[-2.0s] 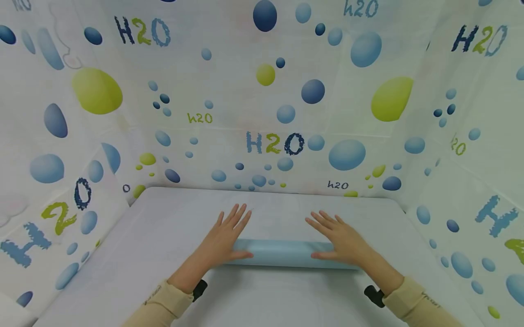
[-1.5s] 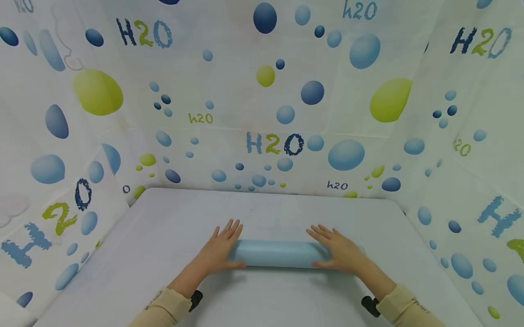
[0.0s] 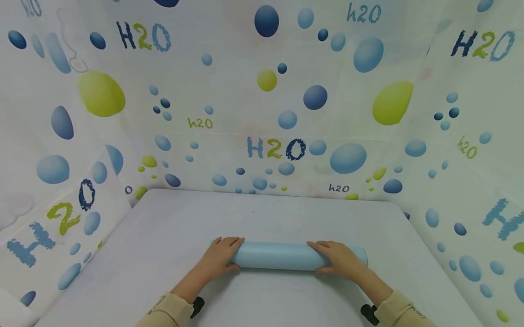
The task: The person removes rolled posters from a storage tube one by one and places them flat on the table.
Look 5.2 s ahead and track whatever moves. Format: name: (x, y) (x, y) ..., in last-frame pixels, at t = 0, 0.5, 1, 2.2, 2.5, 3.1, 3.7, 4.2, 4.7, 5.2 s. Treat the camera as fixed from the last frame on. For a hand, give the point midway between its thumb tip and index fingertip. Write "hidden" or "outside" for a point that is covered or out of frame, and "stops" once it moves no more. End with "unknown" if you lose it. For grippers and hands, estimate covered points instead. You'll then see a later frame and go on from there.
light blue storage tube: (289, 256) (291, 256) (303, 259) (318, 260) stops
left hand: (236, 253) (238, 254) (249, 256) (265, 258) (265, 257) (265, 257) (265, 257) (264, 257) (264, 256) (231, 238)
right hand: (306, 257) (308, 258) (319, 259) (336, 262) (333, 262) (315, 261) (297, 260) (288, 260) stops

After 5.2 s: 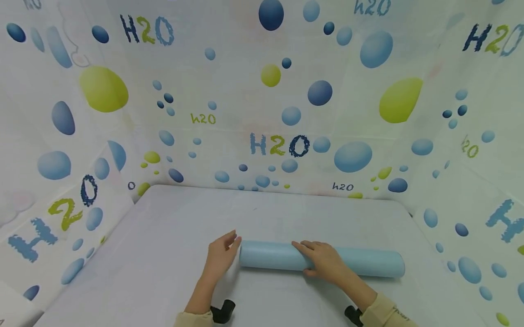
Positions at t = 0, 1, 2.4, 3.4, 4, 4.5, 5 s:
white-backed photo poster: hidden hidden (234, 255) (219, 254) (224, 254) stops
left hand: (233, 235) (237, 255) (226, 254) (191, 251) (180, 251) (199, 238) (227, 254)

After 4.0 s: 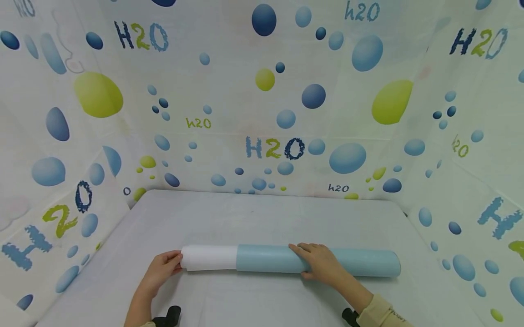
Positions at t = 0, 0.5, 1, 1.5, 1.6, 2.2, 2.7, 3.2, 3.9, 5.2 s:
light blue storage tube: (318, 260) (318, 260) (318, 261) (318, 261) (318, 261) (326, 262) (342, 264) (350, 265) (358, 265) hidden
left hand: (177, 255) (196, 242) (224, 257) (223, 258) (223, 259) (219, 260) (215, 259) stops

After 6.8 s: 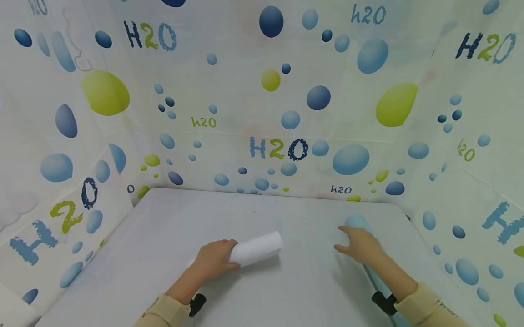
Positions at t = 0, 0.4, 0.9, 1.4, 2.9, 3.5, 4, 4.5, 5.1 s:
white-backed photo poster: (237, 255) (249, 254) (256, 259) (260, 265) (255, 269) (251, 268) (250, 268) (252, 269) (254, 271)
left hand: (233, 257) (247, 253) (252, 253) (254, 260) (238, 267) (237, 276) stops
right hand: (331, 239) (307, 235) (276, 247) (258, 248) (246, 266) (235, 272) (234, 274) (240, 278) (246, 278)

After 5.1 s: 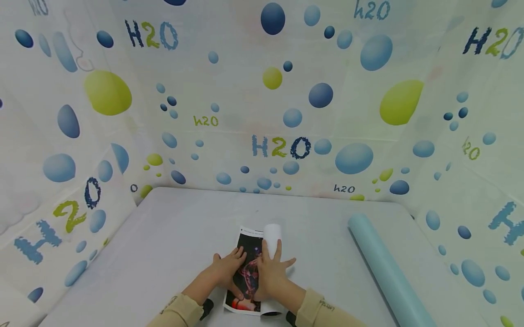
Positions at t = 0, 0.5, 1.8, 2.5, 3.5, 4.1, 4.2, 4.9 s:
white-backed photo poster: (256, 270) (260, 270) (273, 274) (275, 274) (276, 275) (276, 276) (276, 275) (275, 268)
right hand: (248, 277) (256, 277) (295, 270) (314, 272) (319, 278) unknown

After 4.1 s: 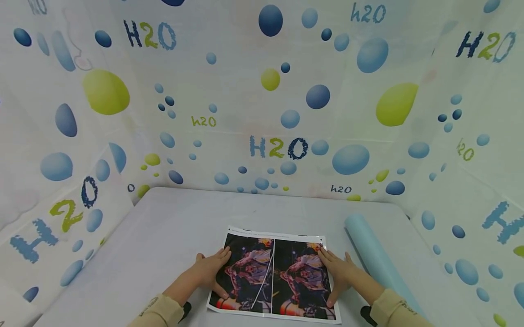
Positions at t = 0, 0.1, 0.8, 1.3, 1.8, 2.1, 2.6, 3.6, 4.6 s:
white-backed photo poster: (273, 275) (273, 275) (273, 267) (275, 256) (278, 255) (276, 258) (274, 260) stops
left hand: (224, 274) (224, 274) (234, 257) (258, 263) (257, 291) (250, 293) (247, 296) (246, 301) (247, 303)

